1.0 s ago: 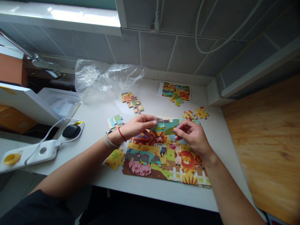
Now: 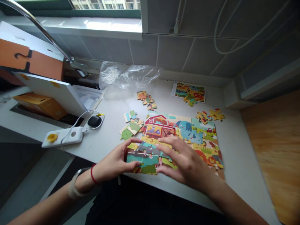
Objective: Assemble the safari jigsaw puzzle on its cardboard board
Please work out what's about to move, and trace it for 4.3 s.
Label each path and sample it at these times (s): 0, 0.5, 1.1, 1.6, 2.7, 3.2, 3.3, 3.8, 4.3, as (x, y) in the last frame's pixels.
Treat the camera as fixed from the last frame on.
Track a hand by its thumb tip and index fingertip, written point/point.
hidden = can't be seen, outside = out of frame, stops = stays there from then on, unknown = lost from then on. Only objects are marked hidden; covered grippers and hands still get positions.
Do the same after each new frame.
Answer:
crocodile corner puzzle piece: (135, 160) (140, 164) (140, 161) (143, 161) (144, 162) (146, 162) (146, 161) (143, 158) (143, 158)
water and bush puzzle piece: (150, 164) (155, 173) (151, 167) (153, 166) (155, 165) (155, 165) (155, 165) (156, 162) (156, 162)
left hand: (141, 164)/(141, 143) (147, 172)/(150, 147) (133, 153)/(135, 146) (137, 168)/(143, 158) (140, 170)/(144, 160) (143, 169)/(149, 161) (142, 168)/(149, 160) (144, 163)/(149, 156) (133, 162)/(135, 153)
right hand: (158, 166)/(157, 147) (151, 181)/(146, 166) (144, 172)/(143, 159) (145, 172)/(144, 159) (153, 171)/(152, 162) (153, 172)/(151, 161) (153, 173)/(152, 160) (182, 157)/(177, 149) (178, 158)/(173, 153)

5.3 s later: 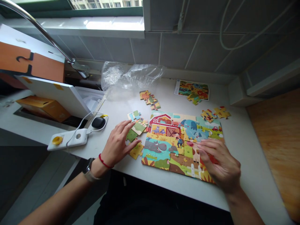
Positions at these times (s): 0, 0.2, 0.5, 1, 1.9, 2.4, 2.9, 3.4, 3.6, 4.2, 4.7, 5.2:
treetop corner puzzle piece: (139, 128) (140, 128) (142, 129) (178, 130) (156, 117) (156, 115) (156, 115) (156, 117) (152, 115) (154, 115) stops
blue sky and foliage puzzle piece: (135, 116) (135, 116) (135, 116) (135, 116) (135, 116) (132, 116) (132, 115) (131, 108) (139, 116) (152, 119) (163, 118) (164, 117)
left hand: (139, 139)/(136, 124) (141, 134)/(140, 122) (142, 134)/(143, 121) (171, 132)/(195, 124) (139, 120)/(142, 112) (135, 122)/(139, 109) (132, 118)/(138, 109) (134, 109)/(133, 108) (141, 115)/(140, 112) (147, 124)/(153, 120) (148, 125)/(153, 124) (148, 125)/(153, 123)
right hand: (200, 151)/(197, 149) (210, 148)/(207, 149) (210, 148)/(207, 149) (188, 133)/(190, 116) (157, 114)/(157, 113) (156, 118)/(152, 116) (158, 118)/(151, 117) (161, 116)/(153, 114) (154, 116)/(150, 109) (159, 122)/(158, 118) (169, 116)/(167, 112) (166, 118)/(166, 110)

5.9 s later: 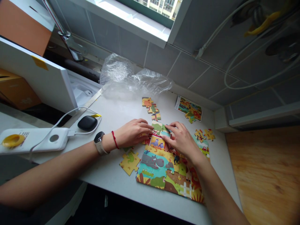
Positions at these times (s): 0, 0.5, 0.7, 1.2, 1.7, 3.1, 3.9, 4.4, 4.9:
blue sky and foliage puzzle piece: (165, 131) (165, 131) (170, 131) (173, 128) (172, 128) (165, 131) (165, 132) (164, 131) (167, 131)
right hand: (163, 135)/(163, 127) (163, 135)/(164, 124) (168, 135)/(169, 124) (173, 129)/(173, 122) (175, 128)/(173, 126) (168, 136)/(164, 130) (168, 137)/(164, 130) (167, 136)/(164, 130) (172, 130)/(169, 125)

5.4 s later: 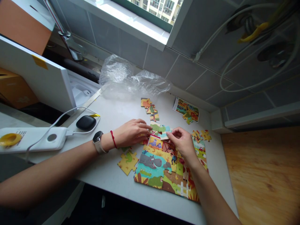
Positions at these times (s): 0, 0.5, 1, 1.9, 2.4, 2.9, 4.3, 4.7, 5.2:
blue sky and foliage puzzle piece: (165, 133) (164, 131) (163, 132) (177, 141) (205, 173) (221, 154) (206, 156) (207, 159) (199, 156)
green spotted puzzle piece: (125, 149) (125, 149) (125, 149) (125, 149) (125, 149) (132, 143) (128, 142) stops
left hand: (148, 138)/(151, 136) (148, 138)/(151, 136) (149, 138)/(152, 137) (143, 124)/(148, 121) (123, 150)/(126, 131) (128, 148)/(127, 135) (189, 165)/(196, 162) stops
right hand: (166, 132)/(172, 136) (165, 132)/(165, 127) (163, 132)/(163, 127) (183, 139)/(185, 142) (215, 168)/(209, 163) (228, 150)/(221, 145) (211, 153)/(206, 147) (209, 154)/(203, 147) (202, 160)/(204, 152)

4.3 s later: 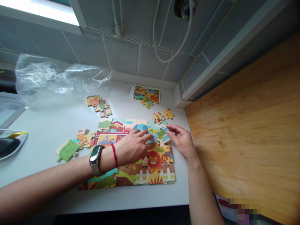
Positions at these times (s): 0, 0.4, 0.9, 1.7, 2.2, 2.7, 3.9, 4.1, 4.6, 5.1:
blue sky and foliage puzzle piece: (164, 135) (164, 137) (162, 137) (167, 138) (165, 139) (165, 138) (152, 125) stops
right hand: (166, 131)/(164, 126) (164, 132)/(160, 127) (164, 140)/(167, 132) (168, 131)/(169, 132) (165, 133)/(169, 134) (166, 132)/(169, 133) (148, 118)/(146, 120) (148, 119)/(146, 120) (151, 124)/(149, 121) (150, 126)/(147, 122)

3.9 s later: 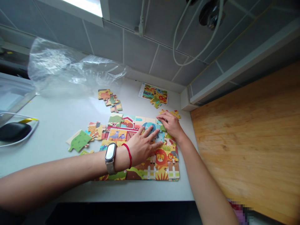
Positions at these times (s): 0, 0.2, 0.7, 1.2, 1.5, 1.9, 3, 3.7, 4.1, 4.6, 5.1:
blue sky and foliage puzzle piece: (162, 124) (162, 123) (163, 125) (163, 124) (163, 124) (163, 124) (174, 126) stops
yellow and red patterned puzzle piece: (164, 112) (164, 112) (164, 112) (164, 112) (164, 112) (164, 112) hidden (138, 138) stops
right hand: (158, 118)/(154, 119) (158, 118)/(155, 119) (160, 123)/(157, 120) (159, 125)/(156, 120) (158, 125)/(155, 121) (158, 126)/(156, 122) (182, 116)/(178, 117) (178, 117)/(175, 118) (177, 118)/(174, 119) stops

